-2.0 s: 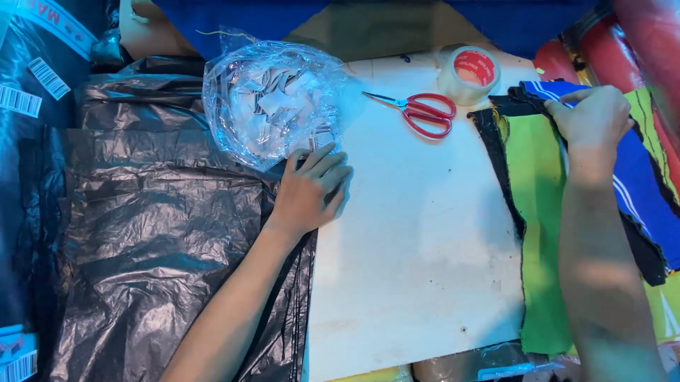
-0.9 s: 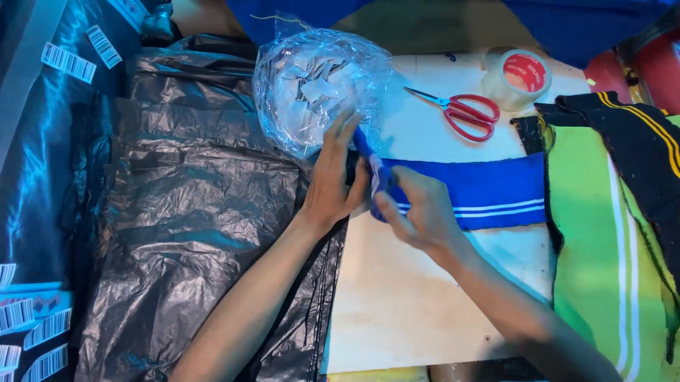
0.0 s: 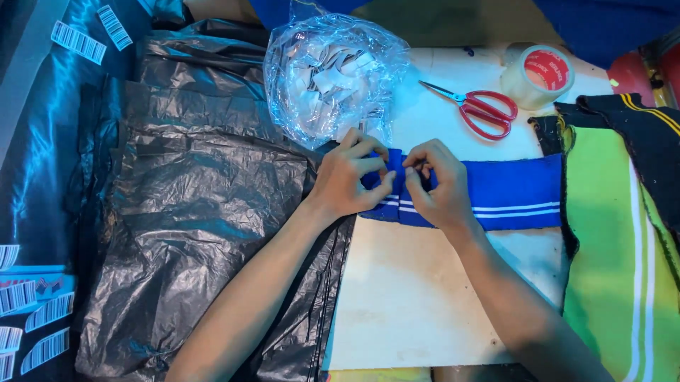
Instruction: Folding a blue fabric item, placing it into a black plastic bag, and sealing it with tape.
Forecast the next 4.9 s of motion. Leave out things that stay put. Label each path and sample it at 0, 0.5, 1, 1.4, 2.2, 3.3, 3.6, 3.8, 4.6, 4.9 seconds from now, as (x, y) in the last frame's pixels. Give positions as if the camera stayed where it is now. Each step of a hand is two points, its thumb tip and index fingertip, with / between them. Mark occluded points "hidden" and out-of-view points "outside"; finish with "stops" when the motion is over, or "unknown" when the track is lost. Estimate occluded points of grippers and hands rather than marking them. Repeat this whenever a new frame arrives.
blue fabric strip with white stripes: (471, 193) (467, 192) (467, 192) (470, 191) (461, 187) (479, 191) (481, 190) (427, 193) (417, 202) (406, 199)
left hand: (394, 169)/(385, 176) (376, 163)/(386, 152) (382, 174)/(384, 151) (384, 174)/(378, 150) (378, 159)/(370, 142) (399, 169)/(397, 163) (402, 190)/(381, 157) (378, 176)/(376, 151) (385, 149)/(382, 126) (372, 130)/(374, 124)
right hand: (409, 165)/(402, 166) (395, 170)/(389, 162) (394, 172)/(389, 152) (396, 164)/(394, 151) (383, 182)/(382, 183) (412, 152)/(415, 149) (411, 152)/(422, 145) (413, 145)/(427, 142) (425, 188)/(434, 162) (402, 247)/(429, 243)

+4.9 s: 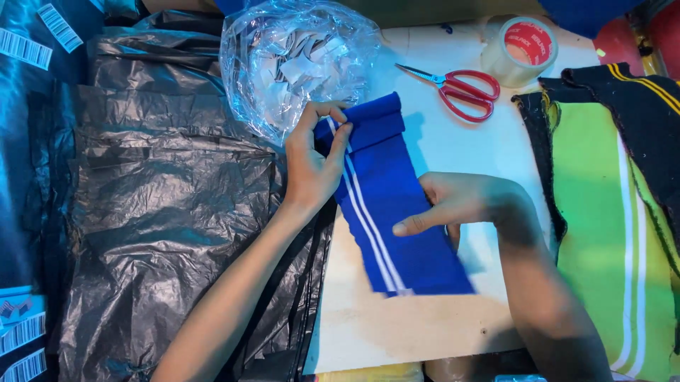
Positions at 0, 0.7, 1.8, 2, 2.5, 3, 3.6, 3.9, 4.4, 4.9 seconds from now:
blue fabric strip with white stripes: (385, 193) (393, 190) (390, 182) (390, 183) (390, 199) (386, 191) (390, 177) (393, 169) stops
left hand: (344, 121)/(345, 115) (369, 148)/(350, 107) (352, 127)/(370, 116) (351, 128)/(368, 113) (335, 129)/(362, 117) (352, 143)/(354, 129) (370, 139)/(361, 113) (365, 138)/(365, 125) (361, 138)/(364, 121) (348, 145)/(365, 127)
right hand: (382, 244)/(412, 237) (401, 132)/(408, 108) (395, 148)/(395, 130) (402, 141)/(396, 129) (399, 147)/(389, 140) (423, 133)/(394, 120) (400, 132)/(404, 118) (409, 124)/(412, 110) (398, 147)/(397, 120) (407, 143)/(398, 133)

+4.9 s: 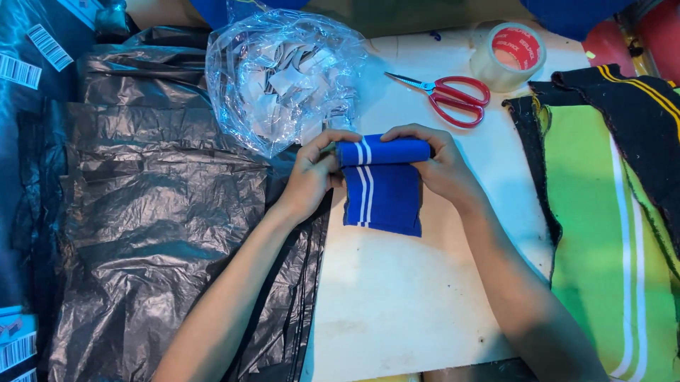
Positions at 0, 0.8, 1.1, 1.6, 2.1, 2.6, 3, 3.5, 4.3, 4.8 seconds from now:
blue fabric strip with white stripes: (384, 178) (379, 166) (374, 156) (373, 159) (372, 148) (378, 144) (376, 138) (374, 138) (374, 140) (373, 145)
left hand: (338, 153)/(355, 135) (359, 159)/(354, 124) (358, 153)/(350, 126) (358, 153)/(352, 123) (352, 146)/(345, 115) (346, 146)/(342, 105) (341, 142)/(342, 110) (341, 143)/(349, 137) (330, 139)/(344, 121) (346, 144)/(343, 116)
right hand: (397, 150)/(387, 140) (392, 154)/(395, 126) (377, 166)/(394, 118) (383, 157)/(390, 129) (389, 142)/(394, 115) (402, 142)/(402, 106) (403, 130)/(405, 113) (401, 133)/(402, 109) (407, 132)/(406, 95) (391, 145)/(393, 119)

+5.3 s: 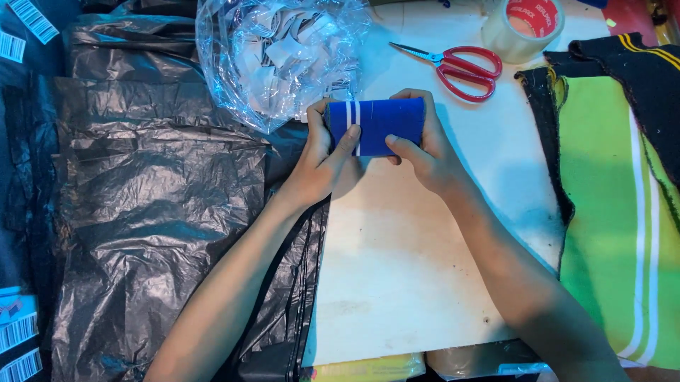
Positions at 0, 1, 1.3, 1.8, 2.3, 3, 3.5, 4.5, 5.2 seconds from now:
blue fabric strip with white stripes: (375, 126) (394, 118) (389, 124) (398, 125) (391, 135) (395, 132) (395, 133) (393, 135) (442, 134)
black plastic bag: (159, 240) (159, 240) (159, 240) (159, 240) (159, 240) (159, 240) (159, 240) (309, 248) (367, 216)
left hand: (354, 128)/(344, 104) (363, 152)/(376, 128) (377, 156)/(386, 143) (386, 153)/(381, 145) (387, 158)/(381, 130) (388, 164)/(379, 130) (385, 153)/(384, 155) (358, 131)/(336, 134) (373, 123)/(391, 102)
right hand: (390, 134)/(394, 99) (436, 113)/(399, 95) (403, 119)/(380, 97) (402, 108)/(401, 93) (390, 123)/(381, 106) (401, 112)/(402, 101) (403, 111)/(406, 101) (404, 112)/(406, 99) (433, 128)/(430, 123)

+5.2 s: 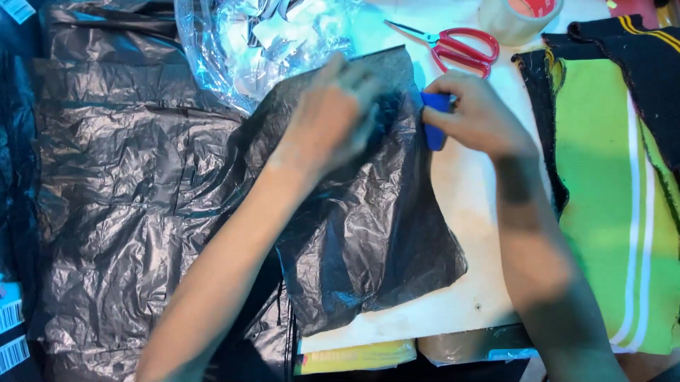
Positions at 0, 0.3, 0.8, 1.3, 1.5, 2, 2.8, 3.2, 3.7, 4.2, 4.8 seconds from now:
blue fabric strip with white stripes: (435, 119) (475, 62) (469, 56) (425, 124) (411, 140) (405, 138) (399, 140) (398, 136) (401, 141) (408, 142) (410, 140)
black plastic bag: (356, 202) (376, 193) (399, 177) (405, 171) stops
left hand: (363, 106)/(382, 85) (405, 212)/(415, 163) (402, 193)/(400, 137) (383, 183)/(364, 145) (376, 189)/(356, 141) (377, 192)/(374, 120) (375, 185)/(374, 131) (376, 185)/(376, 129) (375, 186)/(379, 130) (374, 183)/(383, 135) (373, 181)/(383, 136)
right hand: (426, 113)/(423, 108) (491, 50)/(514, 42) (487, 62)/(501, 24) (442, 116)/(434, 100) (433, 132)/(417, 117) (415, 129)/(415, 113) (395, 166)/(411, 118) (397, 162)/(402, 109) (403, 165)/(405, 113) (414, 113)/(421, 77) (482, 62)/(473, 63)

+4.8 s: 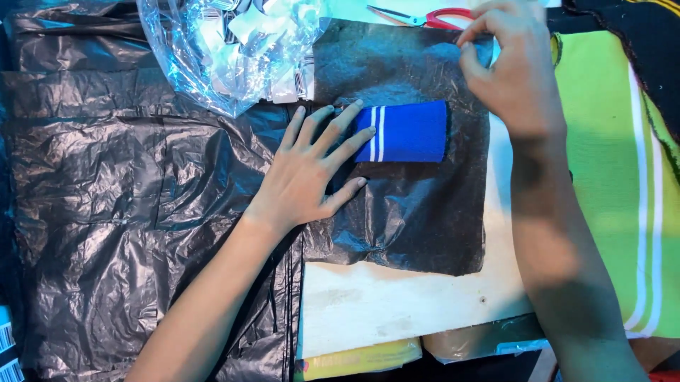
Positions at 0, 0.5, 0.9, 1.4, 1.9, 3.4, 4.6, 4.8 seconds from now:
blue fabric strip with white stripes: (401, 133) (400, 132) (400, 132) (399, 151) (371, 158) hidden hidden hidden
black plastic bag: (399, 168) (400, 169) (400, 168) (400, 183) (395, 187) (391, 189) (385, 191) (379, 185)
left hand: (365, 179)/(372, 130) (366, 179)/(373, 130) (365, 180)/(372, 131) (363, 170)/(368, 131) (354, 150)/(347, 157) (360, 156)/(361, 132) (361, 135)/(367, 116) (346, 125)/(364, 107)
right hand: (473, 44)/(463, 45) (452, 50)/(454, 16) (454, 55)/(454, 44) (432, 144)/(464, 158) (389, 148)/(384, 141) (389, 164)/(387, 103) (387, 139)/(381, 114) (395, 142)/(389, 100)

